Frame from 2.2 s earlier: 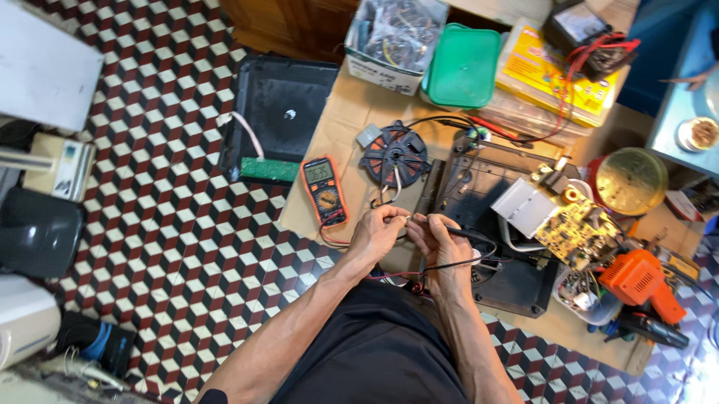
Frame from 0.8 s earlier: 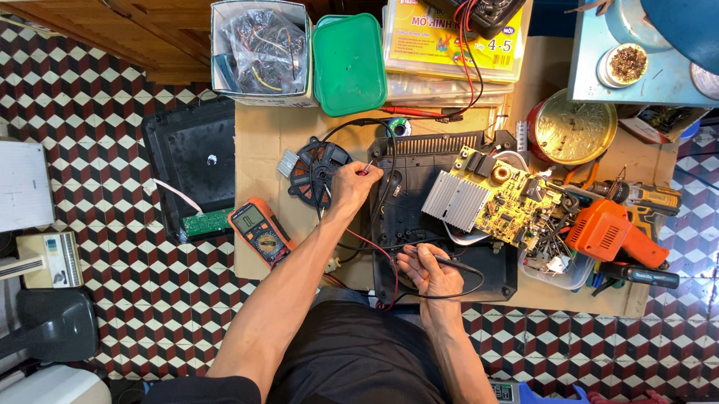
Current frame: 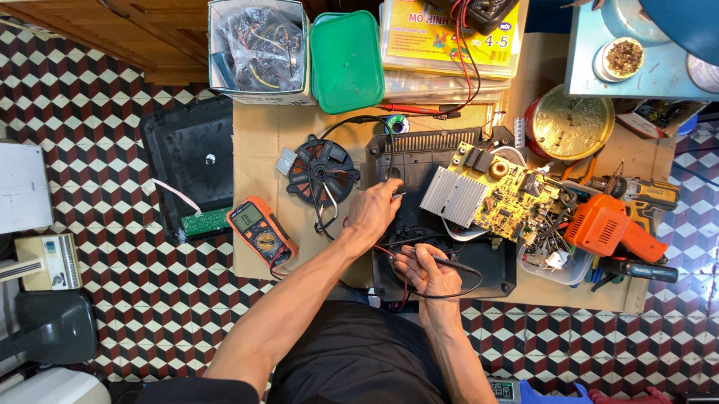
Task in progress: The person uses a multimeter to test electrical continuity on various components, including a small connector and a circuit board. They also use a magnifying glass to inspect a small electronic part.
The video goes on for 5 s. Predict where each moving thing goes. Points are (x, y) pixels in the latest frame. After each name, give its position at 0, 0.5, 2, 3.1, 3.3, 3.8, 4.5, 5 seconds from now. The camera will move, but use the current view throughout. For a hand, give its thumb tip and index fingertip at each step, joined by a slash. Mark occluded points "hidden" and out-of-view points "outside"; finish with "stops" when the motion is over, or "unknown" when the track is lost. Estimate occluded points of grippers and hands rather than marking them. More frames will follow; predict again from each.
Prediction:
black multimeter probe: (449, 263) (458, 268) (462, 272) (444, 243) (439, 245) (440, 252) (426, 253) (422, 252)
red multimeter probe: (379, 208) (379, 203) (375, 209) (371, 230) (370, 234) (360, 252) (354, 260) (353, 260)
left hand: (399, 197)/(396, 182) (397, 194)/(392, 188) (390, 195)/(386, 191) (395, 227)/(390, 218) (394, 232)/(390, 224) (376, 237)/(376, 236) (370, 255)/(375, 251) (370, 254)/(375, 253)
right hand: (424, 249)/(417, 246) (432, 254)/(426, 250) (437, 256)/(433, 252) (421, 233)/(417, 228) (415, 234)/(411, 232) (418, 238)/(414, 234) (397, 241)/(394, 238) (394, 242)/(391, 239)

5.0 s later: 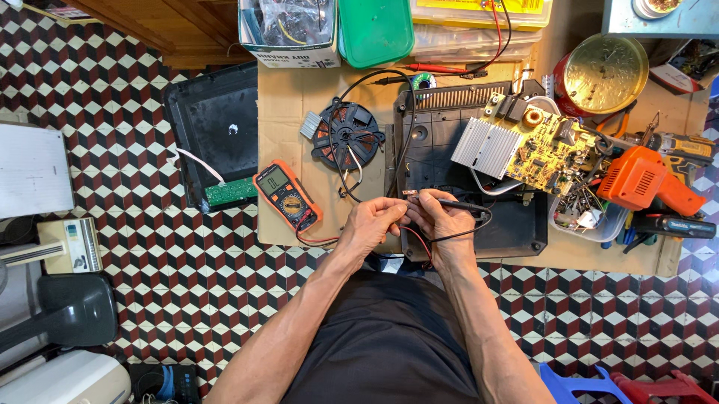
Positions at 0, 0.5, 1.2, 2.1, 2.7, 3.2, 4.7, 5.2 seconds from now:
black multimeter probe: (456, 204) (455, 204) (460, 208) (457, 207) (454, 202) (443, 193) (434, 190) (436, 191)
left hand: (402, 208)/(406, 210) (401, 207)/(405, 207) (399, 203)/(402, 206) (403, 202)/(405, 204) (401, 200)/(405, 202) (392, 196)/(395, 197) (382, 198)/(386, 199) (384, 198)/(388, 199)
right hand: (427, 195)/(423, 194) (425, 194)/(422, 192) (431, 197)/(426, 196) (426, 200)/(422, 196) (426, 195)/(423, 193) (416, 189)/(410, 189) (405, 189)/(403, 188) (408, 190)/(405, 188)

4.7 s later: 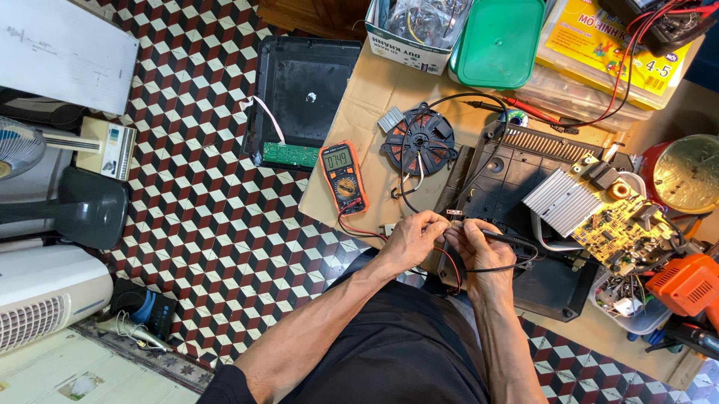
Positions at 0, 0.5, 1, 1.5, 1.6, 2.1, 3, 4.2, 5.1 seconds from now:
black multimeter probe: (500, 237) (502, 238) (512, 250) (553, 243) (567, 243) (587, 245) (550, 233) (592, 228) (596, 239)
red multimeter probe: (426, 231) (427, 230) (435, 235) (467, 233) (473, 238) (496, 252) (474, 255) (503, 236) (502, 245)
left hand: (443, 224)/(443, 226) (445, 225)/(445, 227) (456, 228)/(456, 230) (489, 224)/(489, 225) (494, 228)/(493, 227) (515, 239)/(513, 237) (484, 240)/(486, 237) (517, 221)/(515, 221) (519, 232)/(519, 232)
right hand: (471, 225)/(468, 222) (474, 226)/(470, 224) (487, 233)/(480, 230) (526, 228)/(519, 223) (534, 230)/(524, 225) (555, 238)/(545, 233) (520, 229)/(510, 225) (558, 219)/(549, 214) (563, 231)/(552, 227)

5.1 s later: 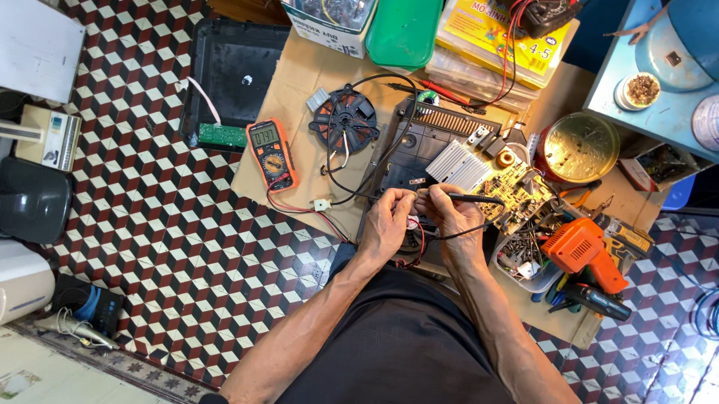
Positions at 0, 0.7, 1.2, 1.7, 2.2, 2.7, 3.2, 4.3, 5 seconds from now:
black multimeter probe: (465, 198) (468, 194) (461, 190) (461, 190) (462, 190) (461, 187) (457, 186) (469, 239) (437, 250)
red multimeter probe: (397, 210) (400, 206) (396, 203) (395, 203) (396, 204) (394, 202) (390, 202) (383, 181) (379, 182)
left hand: (409, 196)/(412, 198) (413, 194)/(417, 196) (406, 190)/(409, 191) (405, 190)/(409, 191) (407, 191)/(409, 191) (406, 189)/(408, 190) (402, 189)/(404, 190) (404, 167)/(406, 170) (406, 177)/(402, 184)
right hand: (438, 191)/(432, 189) (441, 189)/(435, 188) (435, 185)/(432, 182) (433, 184)/(430, 182) (435, 185)/(431, 183) (434, 184)/(430, 181) (430, 182)/(426, 181) (444, 222)/(440, 218) (419, 233)/(421, 226)

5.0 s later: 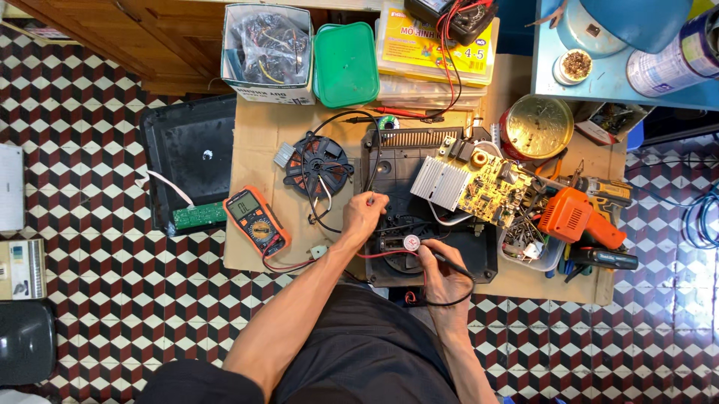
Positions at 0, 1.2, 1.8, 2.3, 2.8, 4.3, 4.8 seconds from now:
black multimeter probe: (447, 260) hidden hidden hidden hidden (506, 283) (703, 228)
red multimeter probe: (366, 210) (357, 182) (361, 174) (358, 173) (359, 172) (410, 219) (497, 178)
left hand: (391, 197)/(388, 204) (376, 171)/(371, 163) (380, 163)/(373, 160) (377, 165)/(372, 162) (379, 164)/(373, 161) (438, 194)/(434, 195) (534, 163)/(526, 153)

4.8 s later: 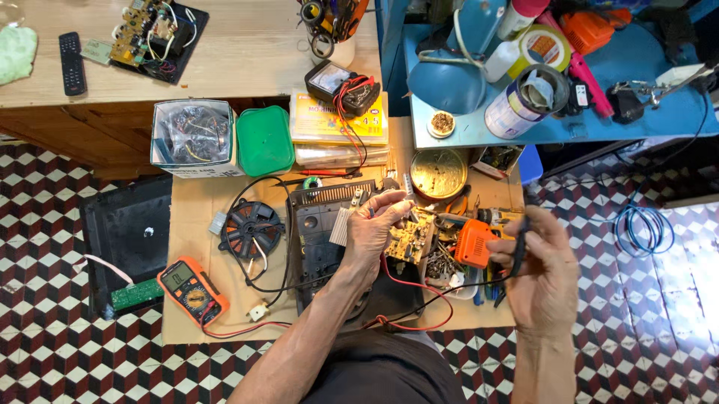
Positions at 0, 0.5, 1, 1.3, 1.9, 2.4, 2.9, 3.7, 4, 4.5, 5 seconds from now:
black multimeter probe: (521, 241) (464, 182) (447, 192) (436, 193) (437, 198) (438, 201) (429, 202) (421, 216) (422, 219) (423, 222) (423, 225)
red multimeter probe: (382, 222) (396, 190) (381, 205) (382, 206) (383, 212) (375, 221) (367, 234) (371, 235) stops
left hand: (405, 206)/(403, 198) (416, 179)/(408, 173) (396, 194)/(389, 185) (396, 196)/(390, 184) (395, 201)/(389, 187) (389, 207)/(378, 202) (372, 214)/(378, 209) (387, 227)/(386, 225) (387, 226)/(388, 227) (388, 227)/(392, 232) (389, 229)/(393, 232)
right hand: (532, 235)/(529, 211) (457, 183)/(451, 176) (428, 192)/(426, 183) (418, 195)/(413, 188) (412, 199)/(409, 194) (417, 199)/(413, 199) (407, 205)/(406, 203) (401, 222)/(402, 218) (402, 224)/(403, 220) stops

